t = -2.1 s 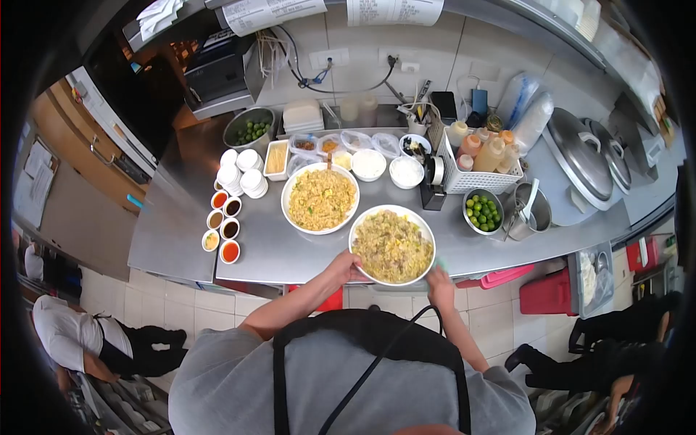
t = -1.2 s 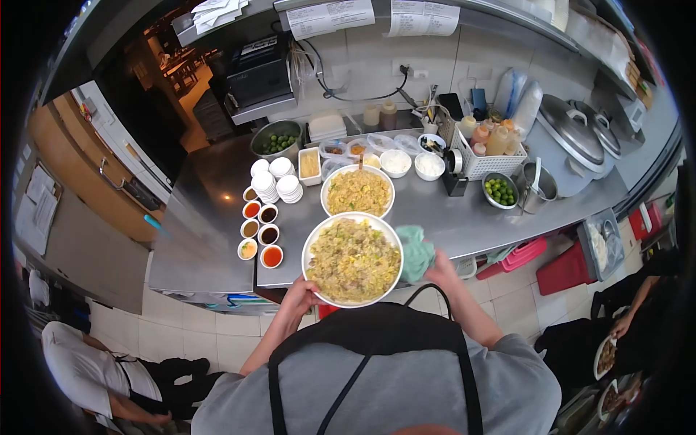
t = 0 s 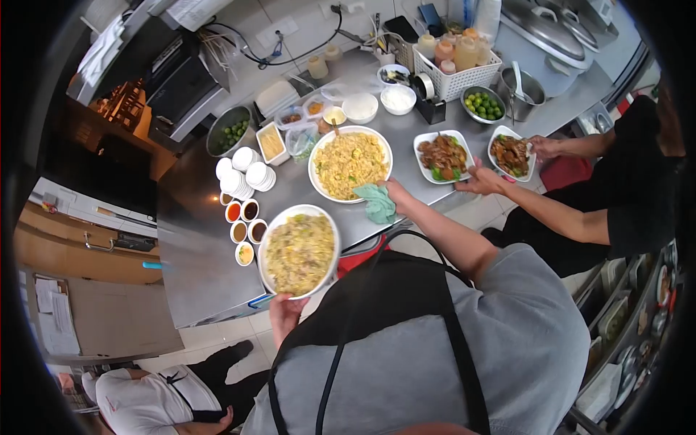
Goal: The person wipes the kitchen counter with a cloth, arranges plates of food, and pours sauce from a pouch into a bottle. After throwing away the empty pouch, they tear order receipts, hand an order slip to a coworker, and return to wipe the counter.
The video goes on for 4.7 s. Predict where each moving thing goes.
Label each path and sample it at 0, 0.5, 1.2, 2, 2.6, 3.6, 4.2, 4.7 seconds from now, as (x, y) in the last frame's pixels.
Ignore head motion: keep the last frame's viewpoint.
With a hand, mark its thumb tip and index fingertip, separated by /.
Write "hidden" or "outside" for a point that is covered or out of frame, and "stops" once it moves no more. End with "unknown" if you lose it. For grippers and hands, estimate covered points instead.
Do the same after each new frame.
large white bowl of fried rice with meat: (299, 252) (206, 274) (196, 252) (196, 204) stops
large white bowl of yellow fried rice: (350, 164) (350, 164) (350, 164) (345, 162) (245, 227) (197, 301) (185, 263) (185, 262)
green cloth: (375, 202) (374, 204) (379, 209) (393, 195) (315, 226) (337, 192) (344, 148) (379, 226)
left hand: (288, 294)/(292, 280) (211, 306)/(209, 298) (199, 269)/(199, 264) (325, 193)/(323, 183) (242, 275)/(243, 259) (207, 324)/(206, 318) (188, 285)/(186, 287) (335, 196)/(335, 185)
right hand: (374, 185)/(365, 186) (372, 180)/(367, 173) (375, 188)/(371, 188) (402, 195)/(391, 182) (316, 212)/(301, 210) (335, 202)/(332, 190) (342, 161)/(340, 148) (398, 235)/(378, 224)

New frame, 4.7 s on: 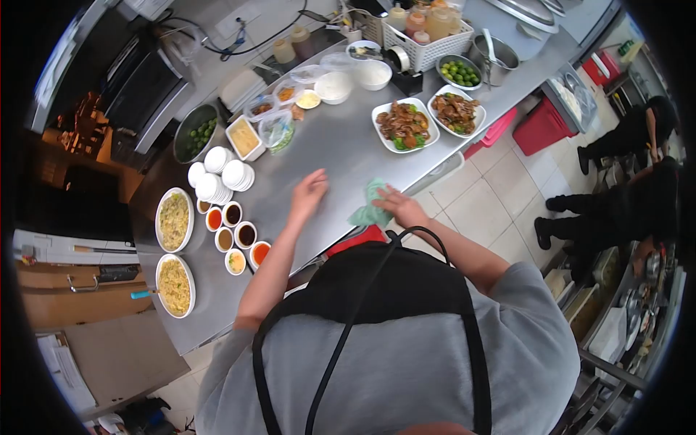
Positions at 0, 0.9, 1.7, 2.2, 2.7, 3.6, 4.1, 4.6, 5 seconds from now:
green cloth: (371, 207) (396, 136) stops
square white plate of meat and broccoli: (405, 125) (332, 164) stops
metal spoon: hidden hidden hidden (337, 147) (485, 58) hidden hidden hidden hidden
left hand: (325, 183)/(322, 171) (318, 192)/(317, 183) (310, 195)/(307, 185) (310, 195)/(309, 184) (296, 191)/(297, 186) (299, 153)/(300, 153) (298, 159)/(298, 156) (298, 162)/(297, 158) (294, 170)/(296, 166)
right hand: (396, 213)/(374, 205) (491, 54)/(490, 56) (444, 101)/(425, 91) (376, 150)/(354, 143) (493, 72)/(489, 60) (319, 125)/(322, 119) (318, 138)/(317, 135) (337, 129)/(339, 126) (365, 160)/(370, 159)

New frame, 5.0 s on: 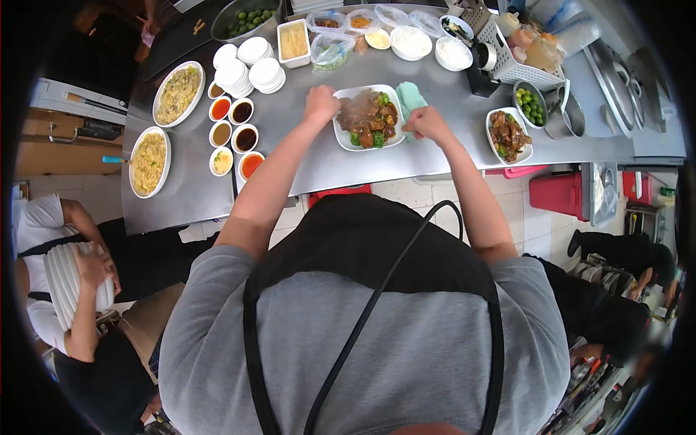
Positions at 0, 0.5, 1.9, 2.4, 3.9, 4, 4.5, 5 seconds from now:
green cloth: (410, 101) (410, 125) (331, 105) (455, 127) (386, 136) stops
square white plate of meat and broccoli: (369, 117) (362, 111) (184, 175) (180, 152) stops
small bowl of white rice: (411, 42) (411, 42) (411, 42) (411, 42) (411, 42) (411, 42) (421, 52) (353, 84)
left hand: (330, 98)/(333, 96) (334, 124)/(336, 115) (185, 204)/(187, 201) (177, 186)/(181, 184) (413, 89)/(395, 45) (418, 70)/(396, 25) (430, 69)/(419, 26) (371, 100)/(328, 60)
right hand: (406, 128)/(411, 129) (404, 143)/(408, 144) (323, 133)/(328, 106) (451, 125)/(462, 117) (526, 142)/(529, 133) (501, 136)/(511, 124) (474, 94)/(495, 76) (437, 58)/(456, 27)

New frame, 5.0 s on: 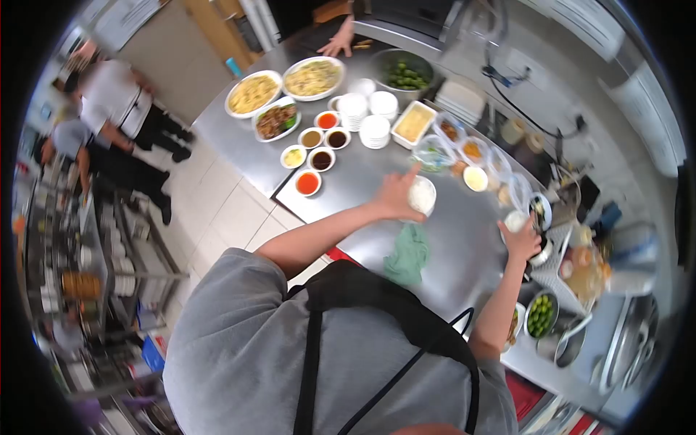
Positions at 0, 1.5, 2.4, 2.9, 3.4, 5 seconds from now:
small bowl of white rice: (420, 196) (221, 126) stops
small bowl of white rice: (518, 225) (228, 140) (243, 146) stops
long order receipt: hidden hidden (651, 104) (658, 128) (662, 135) (646, 133)
left hand: (418, 219)/(417, 164) (202, 111)/(197, 117) (348, 75)/(351, 74) (636, 96)/(637, 91) (644, 101)/(644, 102) (617, 120)/(616, 115)
right hand: (501, 225)/(536, 211) (232, 158)/(222, 128) (644, 148)/(659, 139) unknown

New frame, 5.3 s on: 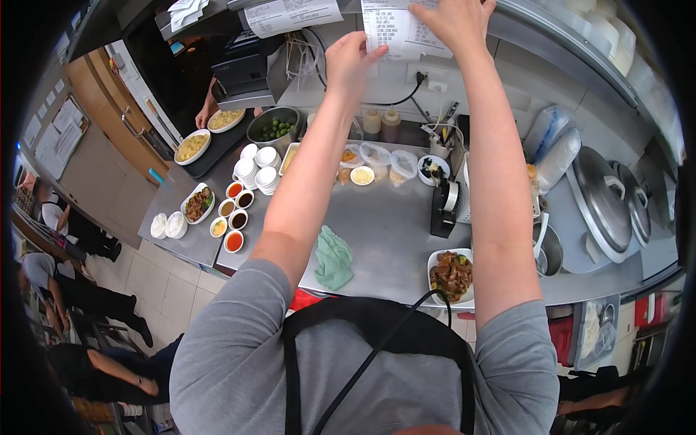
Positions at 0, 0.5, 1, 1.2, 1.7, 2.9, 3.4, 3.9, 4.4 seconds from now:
green cloth: (333, 258) (333, 258) (333, 258) (333, 258) (333, 258) (333, 258) (333, 258) (333, 258) (379, 229)
long order receipt: (390, 30) (390, 39) (390, 39) (390, 40) (390, 45) (352, 49) (357, 23) (352, 19) (352, 19)
short order receipt: (432, 33) (432, 33) (432, 33) (432, 33) (432, 33) (432, 33) (425, 42) (399, 20) (399, 20)
left hand: (368, 36)/(373, 33) (368, 65)/(367, 63) (370, 50)/(374, 50) (362, 51)/(373, 50) (368, 68)/(370, 66) (334, 54)/(336, 52) (331, 28)/(337, 32) (261, 152)/(269, 148) (221, 228)/(228, 228)

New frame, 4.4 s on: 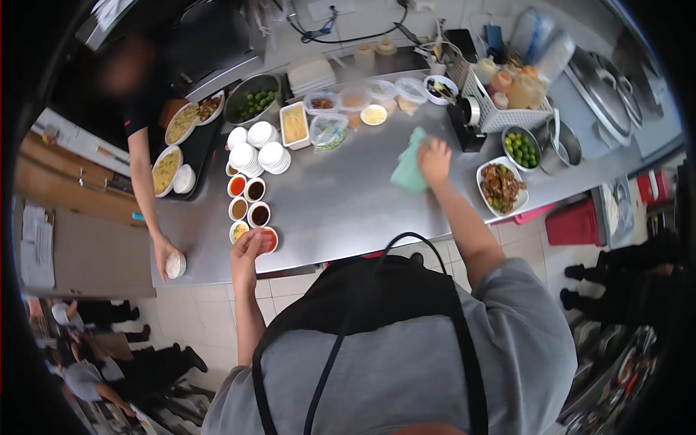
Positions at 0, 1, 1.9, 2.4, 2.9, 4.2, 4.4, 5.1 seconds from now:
green cloth: (412, 163) (469, 211) (484, 213) (486, 182) stops
square white plate of stir-fried meat: (501, 186) (501, 186) (480, 175) (398, 187) (407, 174) stops
metal spoon: hidden hidden hidden hidden hidden (568, 163) (567, 159) (430, 158)
left hand: (257, 234)/(263, 230) (465, 182)/(462, 175) (453, 185)/(455, 166) (375, 206)/(376, 190) (391, 195)/(385, 183) (391, 195)/(382, 184) (392, 196)/(384, 185) (394, 203)/(387, 193)
right hand: (421, 149)/(424, 142) (474, 231)/(472, 218) (490, 180)/(476, 174) (542, 134)/(542, 134) (555, 123)/(552, 130) (571, 187)/(571, 183) (565, 183)/(561, 177) (460, 175)/(446, 161)

